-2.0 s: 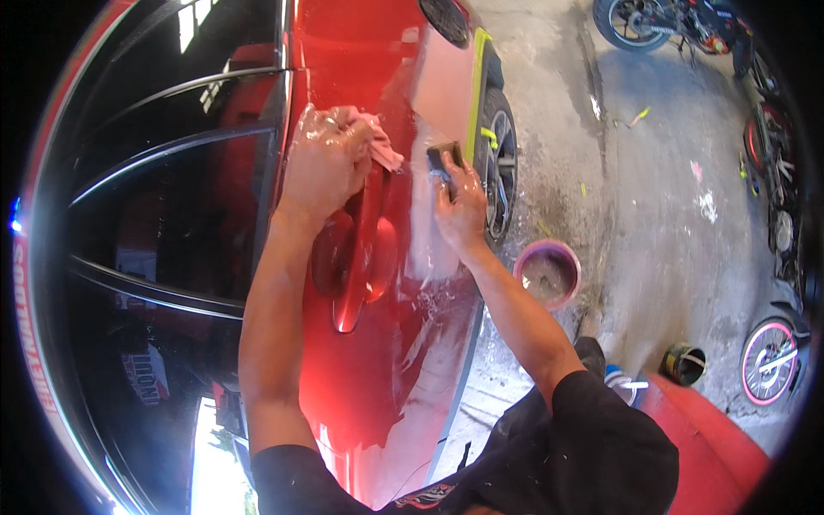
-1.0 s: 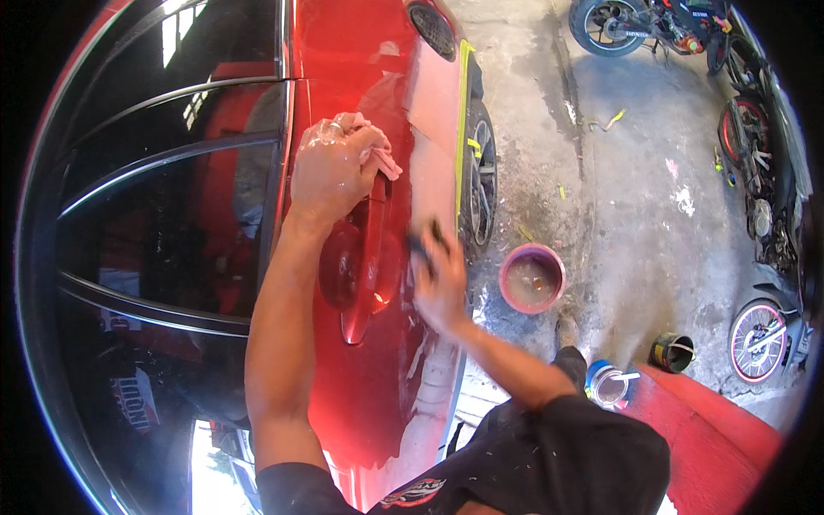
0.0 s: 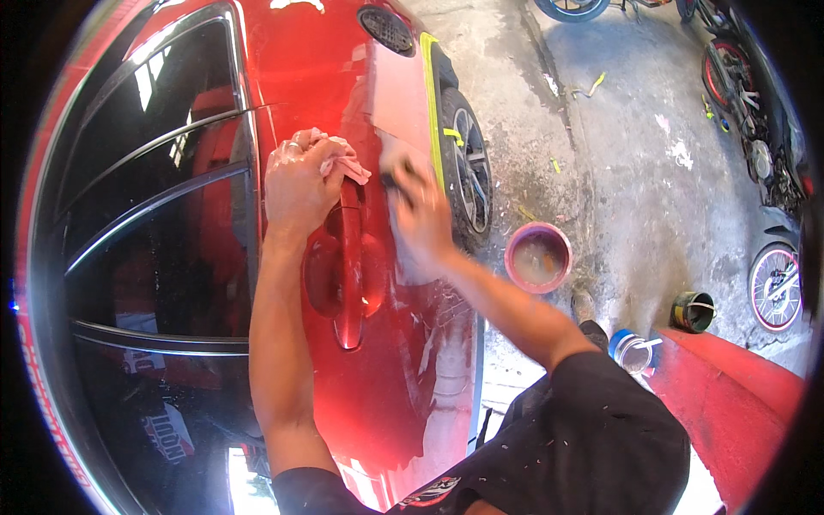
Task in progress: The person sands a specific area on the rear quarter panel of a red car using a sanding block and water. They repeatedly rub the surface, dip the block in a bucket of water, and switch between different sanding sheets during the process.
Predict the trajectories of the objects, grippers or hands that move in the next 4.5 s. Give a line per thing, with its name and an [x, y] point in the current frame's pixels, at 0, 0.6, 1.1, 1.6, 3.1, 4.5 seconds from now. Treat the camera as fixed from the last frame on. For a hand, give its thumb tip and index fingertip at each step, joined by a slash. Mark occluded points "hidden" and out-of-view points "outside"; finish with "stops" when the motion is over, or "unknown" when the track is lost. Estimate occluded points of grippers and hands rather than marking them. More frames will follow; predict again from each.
dark sanding block with sandpaper: [399, 176] [428, 228] [431, 210] [429, 147] [396, 148] [404, 193]
right hand: [400, 200]/[399, 171] [429, 233]/[425, 200] [428, 210]/[435, 188] [426, 180]/[431, 156] [403, 187]/[402, 159] [402, 209]/[396, 178]

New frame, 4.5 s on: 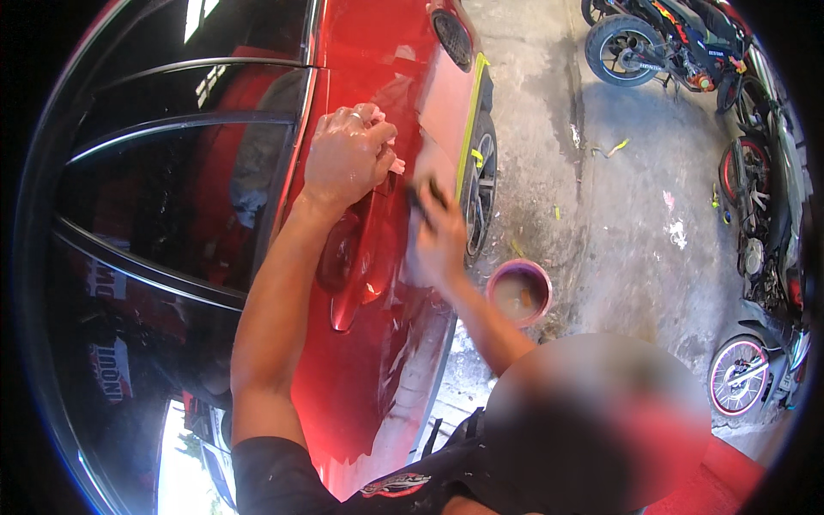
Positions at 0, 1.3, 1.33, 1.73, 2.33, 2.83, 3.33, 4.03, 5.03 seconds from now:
dark sanding block with sandpaper: [425, 196] [435, 195] [438, 226] [441, 221] [458, 150] [439, 226] [431, 210] [418, 237] [434, 186]
left hand: [392, 149]/[389, 132] [377, 140]/[384, 119] [379, 138]/[385, 118] [384, 144]/[388, 123] [389, 143]/[392, 124] [389, 150]/[389, 127] [391, 148]/[391, 127] [395, 145]/[389, 136] [396, 143]/[390, 132]
right hand: [418, 210]/[423, 179] [435, 222]/[444, 191] [436, 247]/[444, 219] [436, 247]/[449, 221] [443, 187]/[456, 166] [437, 225]/[449, 204] [429, 222]/[434, 195] [423, 229]/[423, 201] [425, 199]/[433, 169]

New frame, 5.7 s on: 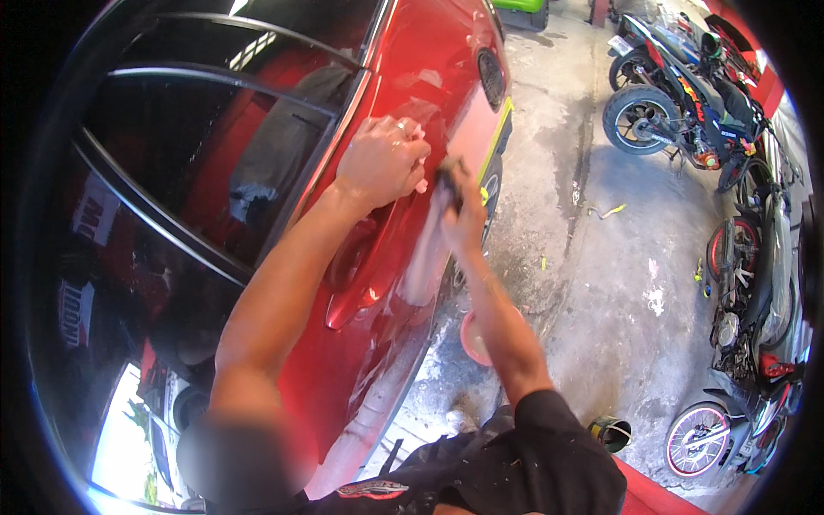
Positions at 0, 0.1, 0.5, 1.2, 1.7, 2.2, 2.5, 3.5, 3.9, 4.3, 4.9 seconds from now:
dark sanding block with sandpaper: [449, 183] [437, 208] [433, 241] [464, 186] [434, 265] [441, 246] [436, 254] [446, 181] [428, 218] [425, 244] [418, 267]
right hand: [447, 211]/[450, 182] [435, 239]/[440, 210] [428, 254]/[439, 231] [450, 225]/[462, 197] [426, 277]/[442, 254] [438, 246]/[451, 225] [432, 264]/[445, 245] [435, 216]/[444, 188] [427, 235]/[436, 211] [428, 241]/[434, 215] [423, 266]/[432, 238]

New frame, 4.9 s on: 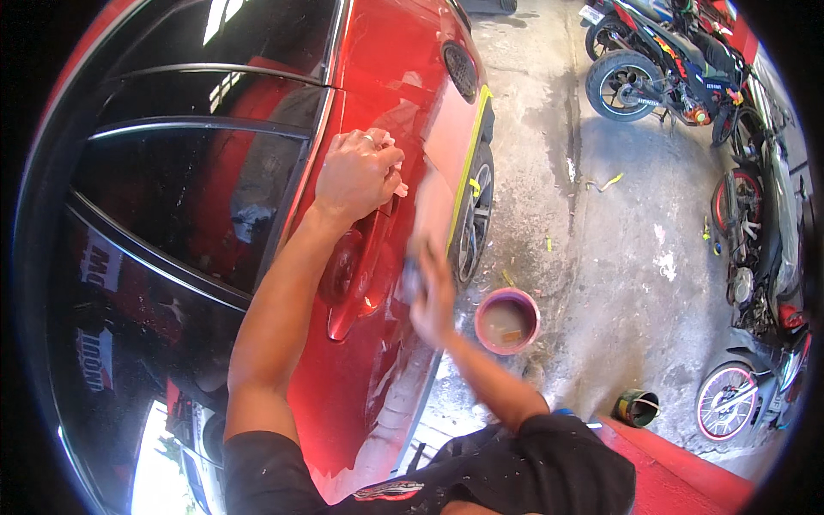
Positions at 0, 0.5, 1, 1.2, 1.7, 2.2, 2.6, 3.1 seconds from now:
dark sanding block with sandpaper: [415, 268] [434, 274] [443, 180] [416, 300] [424, 207] [442, 185] [434, 300] [431, 271]
left hand: [396, 171]/[393, 160] [395, 173]/[392, 159] [398, 170]/[394, 155] [397, 172]/[393, 157] [396, 169]/[395, 152] [391, 166]/[395, 148] [379, 161]/[388, 146] [377, 162]/[388, 147]
right hand: [419, 266]/[424, 237] [435, 267]/[440, 243] [435, 216]/[444, 192] [416, 285]/[424, 259] [422, 231]/[426, 203] [438, 203]/[446, 177] [425, 310]/[434, 286] [431, 279]/[438, 249]

